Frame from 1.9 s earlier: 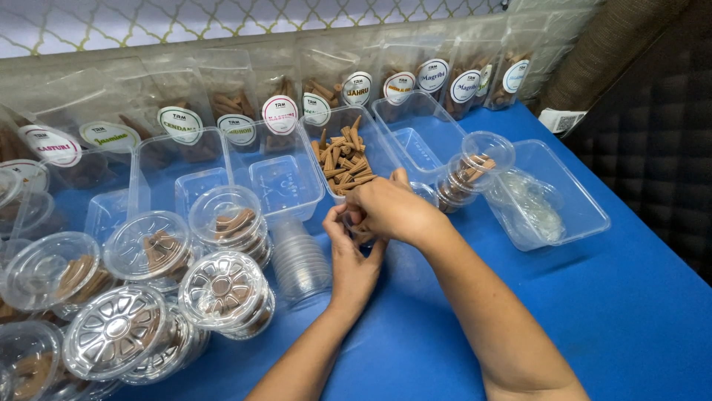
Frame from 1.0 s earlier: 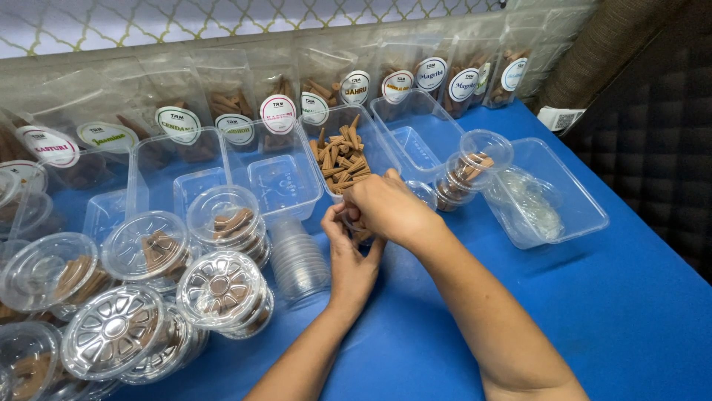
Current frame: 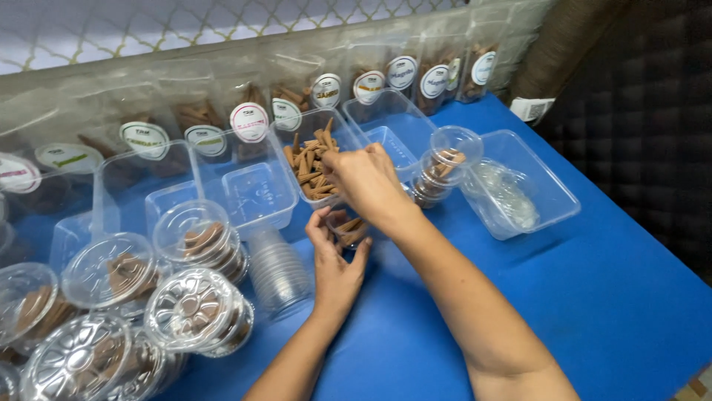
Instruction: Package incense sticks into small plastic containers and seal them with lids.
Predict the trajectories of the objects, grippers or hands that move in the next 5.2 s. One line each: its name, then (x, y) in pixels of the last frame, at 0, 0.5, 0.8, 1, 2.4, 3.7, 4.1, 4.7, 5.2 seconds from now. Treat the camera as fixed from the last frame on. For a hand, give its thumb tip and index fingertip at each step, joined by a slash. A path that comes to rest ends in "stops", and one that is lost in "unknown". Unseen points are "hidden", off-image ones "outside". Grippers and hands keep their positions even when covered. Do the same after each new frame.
small clear plastic cup: (348, 229) (382, 232) (412, 237) (437, 227) (425, 215) (419, 224) (421, 228) (427, 236) (429, 227)
round clear plastic lid: hidden hidden hidden hidden (427, 202) (419, 216) (421, 222) (427, 231) (429, 222)
left hand: (368, 240)/(327, 210) (396, 249)/(367, 213) (428, 248)/(399, 215) (452, 240)/(424, 207) (445, 231)/(405, 195) (403, 210)/(403, 201) (403, 210)/(407, 206) (403, 211)/(415, 213) (421, 212)/(401, 203)
right hand: (330, 177)/(330, 175) (462, 124)/(463, 123) (484, 173)/(480, 160) (497, 175)/(487, 178) (437, 198)/(438, 175) (436, 205)/(427, 190) (435, 204)/(425, 201) (438, 210)/(433, 212) (440, 202)/(436, 200)

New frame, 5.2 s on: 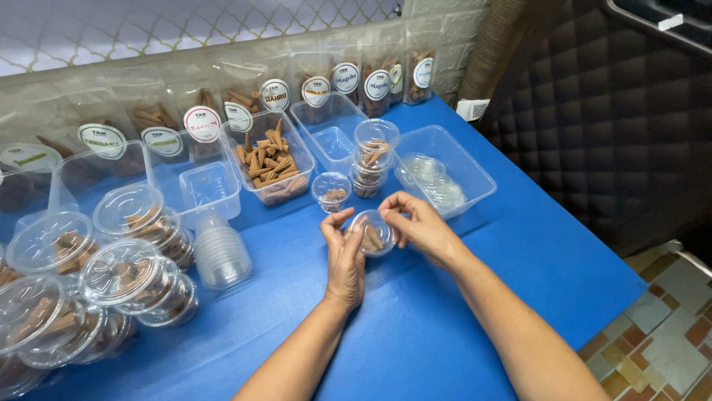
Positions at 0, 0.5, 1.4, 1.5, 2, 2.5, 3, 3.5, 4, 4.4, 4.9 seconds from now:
small clear plastic cup: (372, 236) (372, 238) (371, 229) (371, 229) (374, 234) (377, 233) (380, 241) (383, 246) (382, 240) (380, 231) (381, 233)
round clear plastic lid: (372, 232) (372, 235) (371, 222) (371, 222) (374, 229) (377, 229) (380, 238) (384, 243) (382, 235) (382, 226) (382, 228)
left hand: (361, 223)/(347, 215) (347, 219)/(354, 217) (359, 224)/(356, 199) (356, 227)/(343, 208) (355, 224)/(347, 205) (360, 224)/(362, 204) (360, 226)/(358, 209) (364, 224)/(370, 223) (362, 222)/(362, 218) (369, 226)/(358, 217) (370, 225)/(359, 204)
right hand: (381, 212)/(379, 211) (379, 222)/(373, 212) (378, 218)/(374, 200) (378, 219)/(376, 203) (382, 216)/(377, 207) (383, 213)/(376, 207) (387, 217)/(390, 220) (382, 223)/(382, 218) (385, 220)/(386, 211) stops

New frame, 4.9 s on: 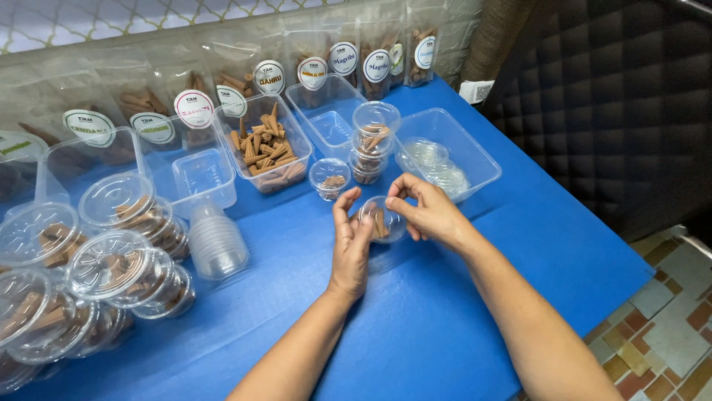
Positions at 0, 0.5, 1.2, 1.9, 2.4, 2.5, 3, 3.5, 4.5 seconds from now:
small clear plastic cup: (380, 223) (385, 227) (381, 223) (386, 230) (389, 233) (388, 232) (385, 224) (383, 226) (358, 202)
round clear plastic lid: (382, 218) (386, 224) (382, 217) (386, 225) (390, 230) (389, 227) (386, 219) (384, 221) (359, 194)
left hand: (369, 215)/(357, 193) (358, 213)/(356, 199) (369, 216)/(356, 203) (367, 213)/(371, 205) (366, 213)/(372, 211) (363, 212)/(371, 207) (360, 211)/(369, 199) (368, 216)/(371, 207) (348, 219)/(335, 184)
right hand: (387, 201)/(389, 200) (387, 204)/(387, 200) (388, 198)/(389, 199) (385, 207)/(385, 201) (387, 209)/(388, 204) (385, 208)/(386, 205) (389, 199)/(389, 198) (385, 198)/(389, 202) (374, 204)/(376, 176)

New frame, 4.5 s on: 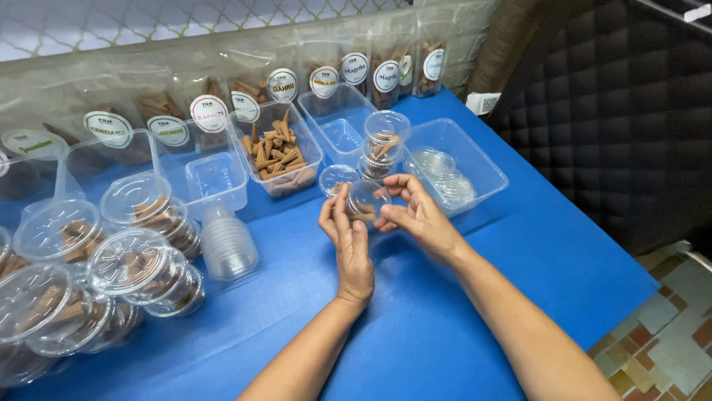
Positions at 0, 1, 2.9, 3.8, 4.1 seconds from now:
small clear plastic cup: (366, 206) (323, 169) stops
round clear plastic lid: (367, 198) (323, 160) stops
stack of empty clear plastic cups: (228, 244) (228, 244) (210, 242) (214, 242) (227, 236)
left hand: (357, 222)/(345, 188) (329, 209)/(308, 178) (278, 237)/(280, 223) (281, 233)/(298, 220) (322, 239)/(323, 222)
right hand: (382, 208)/(384, 182) (352, 225)/(353, 199) (234, 268)/(227, 253) (247, 253)/(243, 252) (257, 230)/(243, 230)

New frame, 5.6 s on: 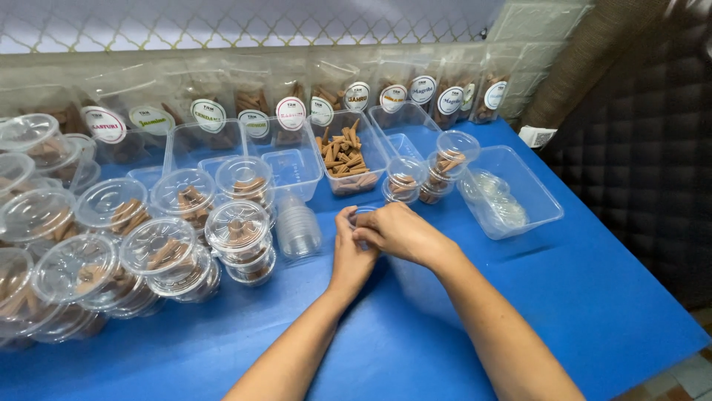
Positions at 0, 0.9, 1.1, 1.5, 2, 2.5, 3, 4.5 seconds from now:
small clear plastic cup: (365, 222) (352, 211) (358, 210) stops
brown incense cone: hidden hidden hidden hidden hidden (349, 173) (359, 207) (359, 217)
left hand: (379, 242)/(354, 209) (368, 224)/(334, 194) (372, 228)/(340, 194) (376, 230)/(343, 196) (377, 225)/(343, 194) (378, 227)/(344, 195) (381, 226)/(348, 200) (382, 226)/(343, 202)
right hand: (353, 230)/(366, 236) (374, 191)/(368, 180) (360, 176)/(356, 165) (328, 164)/(345, 191) (323, 172)/(344, 189) (345, 178)/(348, 179) (367, 215)/(366, 213) (366, 176)/(365, 172)

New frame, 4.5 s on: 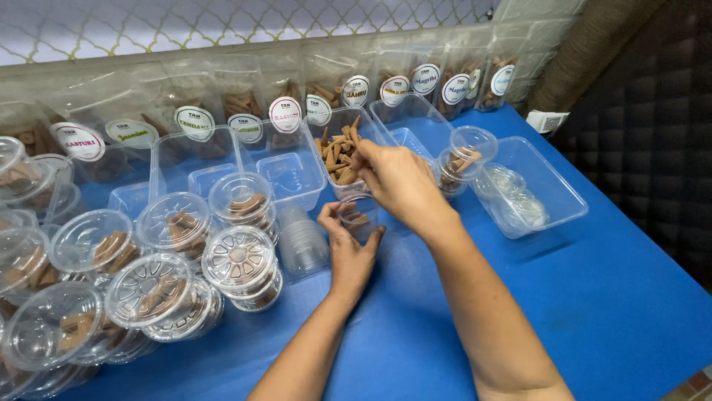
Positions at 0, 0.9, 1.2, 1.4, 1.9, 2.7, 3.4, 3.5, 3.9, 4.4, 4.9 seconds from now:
right hand: (363, 177)/(362, 173) (362, 220)/(365, 223) (366, 154)/(369, 157) (341, 161)/(353, 169) (345, 165)/(358, 169) (349, 181)/(342, 175) (354, 167)/(347, 163) (365, 169)/(357, 168) (380, 199)/(378, 200) (374, 220)/(369, 219) (352, 169)/(361, 174)

